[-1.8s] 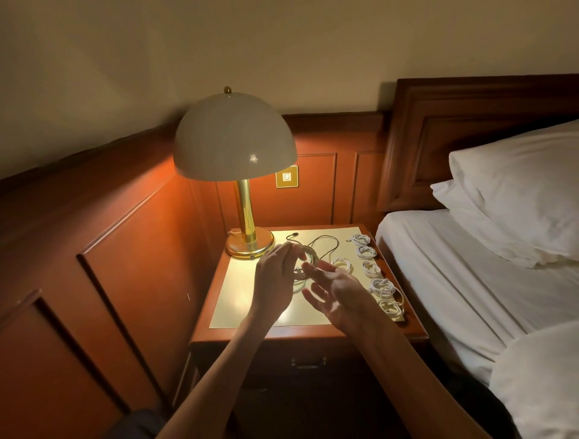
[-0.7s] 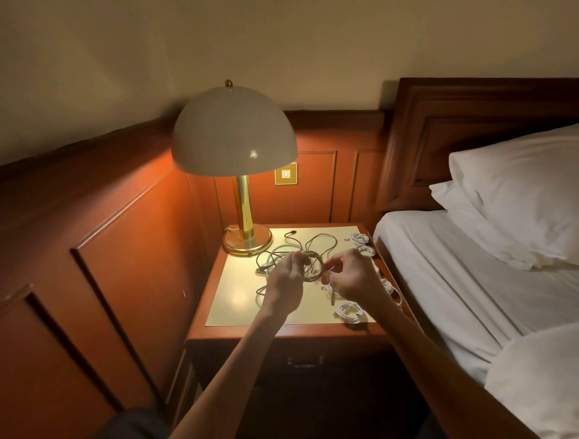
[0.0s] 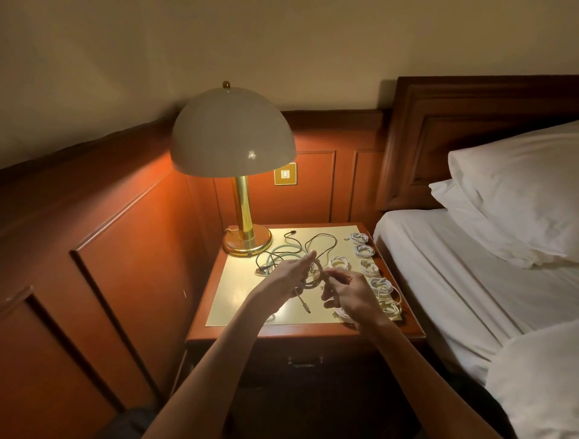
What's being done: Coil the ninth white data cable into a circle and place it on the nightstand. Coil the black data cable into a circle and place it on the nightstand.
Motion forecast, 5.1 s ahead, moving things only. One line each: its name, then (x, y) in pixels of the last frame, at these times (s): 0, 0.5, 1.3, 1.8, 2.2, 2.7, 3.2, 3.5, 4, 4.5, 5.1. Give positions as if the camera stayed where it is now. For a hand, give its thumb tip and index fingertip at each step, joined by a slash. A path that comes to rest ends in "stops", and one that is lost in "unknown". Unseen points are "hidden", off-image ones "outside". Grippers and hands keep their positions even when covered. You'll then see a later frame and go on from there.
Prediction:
white data cable: (311, 273) (309, 276) (316, 279) (337, 268) (356, 232) (336, 243) (332, 247) stops
black data cable: (312, 240) (312, 240) (312, 240) (312, 240) (323, 239) (308, 210) (310, 187) (314, 155) (302, 128) (297, 139) (294, 121)
light green data cable: (279, 254) (279, 254) (279, 254) (279, 254) (279, 254) (279, 254) (279, 254) (279, 254) (279, 254) (279, 254) (294, 246)
thin dark gray cable: (262, 269) (262, 269) (262, 269) (262, 269) (262, 269) (280, 275) (274, 265) (284, 258) (288, 261) (282, 263) (288, 262)
left hand: (317, 252)/(312, 272) (317, 258)/(312, 278) (322, 265)/(319, 276) (332, 253)/(334, 266) (326, 236)/(323, 244) (308, 217)/(305, 222) (306, 196)/(307, 193) (306, 162)/(309, 164) (288, 140)/(290, 138) (282, 142)/(283, 137) (300, 209)/(283, 192)
right hand: (327, 276)/(317, 275) (321, 273)/(317, 289) (329, 279)/(326, 298) (350, 259)/(349, 261) (365, 232)/(365, 234) (346, 238)/(345, 242) (329, 192)/(339, 160) (319, 158)/(326, 131) (291, 183)/(292, 164) (275, 206)/(293, 172) (287, 138)/(301, 128)

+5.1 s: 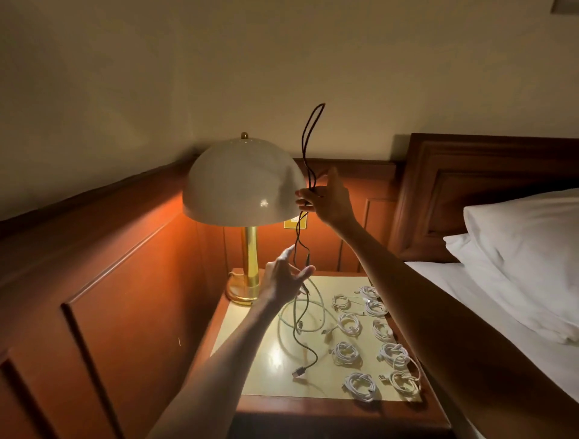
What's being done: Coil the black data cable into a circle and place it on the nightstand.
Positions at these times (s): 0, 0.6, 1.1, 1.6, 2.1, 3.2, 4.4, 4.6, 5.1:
black data cable: (309, 177) (330, 188) (348, 184) (356, 220) (301, 280) (330, 337) (363, 374) (283, 337) (275, 333)
light green data cable: (303, 306) (304, 316) (292, 344) stops
thin dark gray cable: (297, 330) (280, 321) (236, 402) stops
left hand: (311, 265)/(294, 245) (297, 291)/(290, 281) (281, 282)/(287, 256) (293, 267)/(297, 272) (268, 242)/(274, 260) (297, 301)/(305, 323) (283, 308)/(293, 320) (293, 325)/(313, 348) (278, 308)/(285, 308)
right hand: (302, 193)/(317, 183) (323, 198)/(326, 195) (335, 189)/(336, 188) (343, 236)/(344, 235) (336, 297)/(348, 304) (320, 298)/(308, 290) (294, 328)/(296, 326) (295, 311)/(294, 311) (293, 322)/(287, 347)

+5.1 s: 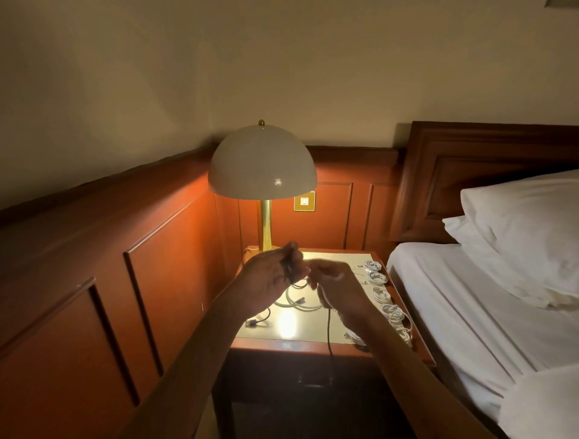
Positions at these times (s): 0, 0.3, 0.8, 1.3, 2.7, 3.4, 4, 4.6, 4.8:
black data cable: (291, 267) (284, 276) (279, 265) (278, 282) (270, 250) (286, 266) (298, 276) (295, 289) (312, 273)
left hand: (294, 247)/(299, 245) (286, 246)/(299, 249) (290, 257)/(286, 277) (279, 248)/(285, 261) (258, 231)/(273, 226) (283, 248)/(294, 252) (306, 263)/(311, 284) (308, 275)/(309, 296) (309, 265)/(313, 290)
right hand: (305, 261)/(300, 276) (297, 291)/(292, 299) (299, 249)/(298, 256) (293, 288)/(294, 294) (286, 280)/(275, 280) (294, 286)/(291, 293) (308, 261)/(301, 251) (314, 282)/(305, 272) (313, 269)/(305, 261)

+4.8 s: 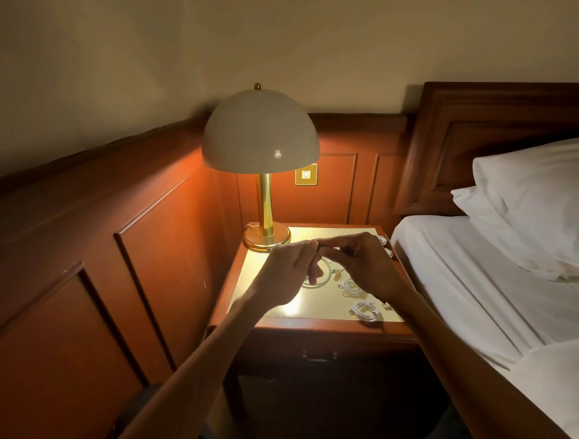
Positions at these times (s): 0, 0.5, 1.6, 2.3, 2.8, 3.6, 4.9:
black data cable: (317, 252) (323, 255) (326, 263) (324, 273) (320, 265) (327, 255) (339, 255)
left hand: (314, 243)/(318, 270) (317, 242)/(319, 239) (320, 248)/(321, 260) (321, 259)/(322, 266) (319, 243)/(322, 259) (323, 238)/(323, 255) (336, 240)/(336, 258)
right hand: (318, 248)/(310, 239) (329, 248)/(324, 239) (337, 253)/(331, 251) (322, 275)/(320, 271) (329, 254)/(328, 242) (350, 247)/(350, 238) (356, 251)/(358, 236)

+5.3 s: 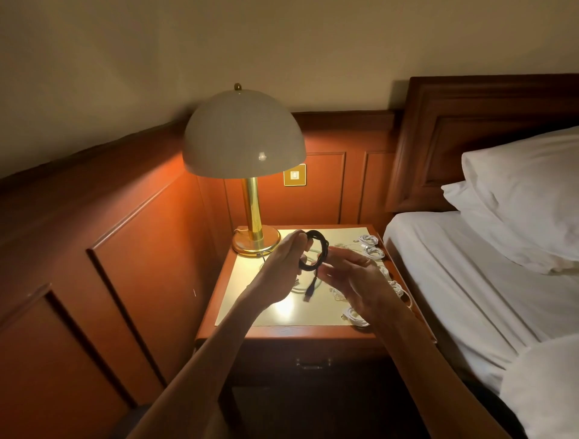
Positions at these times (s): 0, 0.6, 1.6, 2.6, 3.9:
black data cable: (314, 251) (311, 256) (321, 262) (311, 263) (319, 260)
left hand: (306, 232)/(313, 249) (301, 240)/(307, 258) (312, 249)/(318, 265) (309, 245)/(307, 259) (309, 241)/(316, 260)
right hand: (326, 255)/(320, 252) (314, 260)/(306, 252) (337, 270)/(336, 265) (319, 270)/(313, 287) (335, 266)/(327, 260)

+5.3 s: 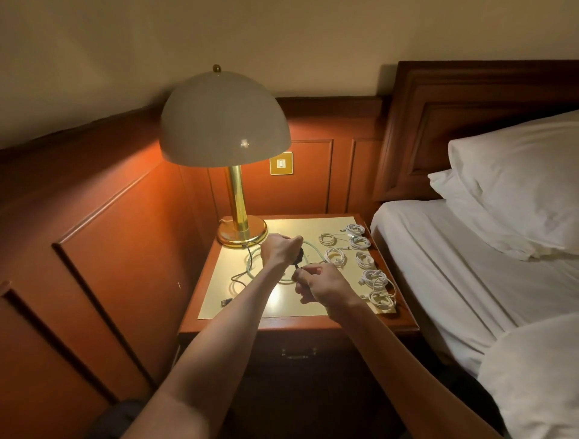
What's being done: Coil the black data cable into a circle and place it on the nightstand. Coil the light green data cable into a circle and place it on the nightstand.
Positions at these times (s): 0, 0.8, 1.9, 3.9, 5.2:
black data cable: (298, 257) (320, 235) (323, 224) stops
light green data cable: (285, 270) (285, 270) (284, 263) (294, 171) (333, 125)
thin dark gray cable: (242, 275) (242, 275) (252, 272) (277, 268) (283, 215)
left hand: (302, 240)/(299, 254) (310, 221)/(315, 233) (262, 247)/(268, 248) (267, 162)/(253, 142) (291, 89)/(303, 90)
right hand: (298, 270)/(293, 280) (327, 241)/(331, 229) (298, 236)/(299, 236) (288, 156)/(281, 160) (325, 133)/(312, 134)

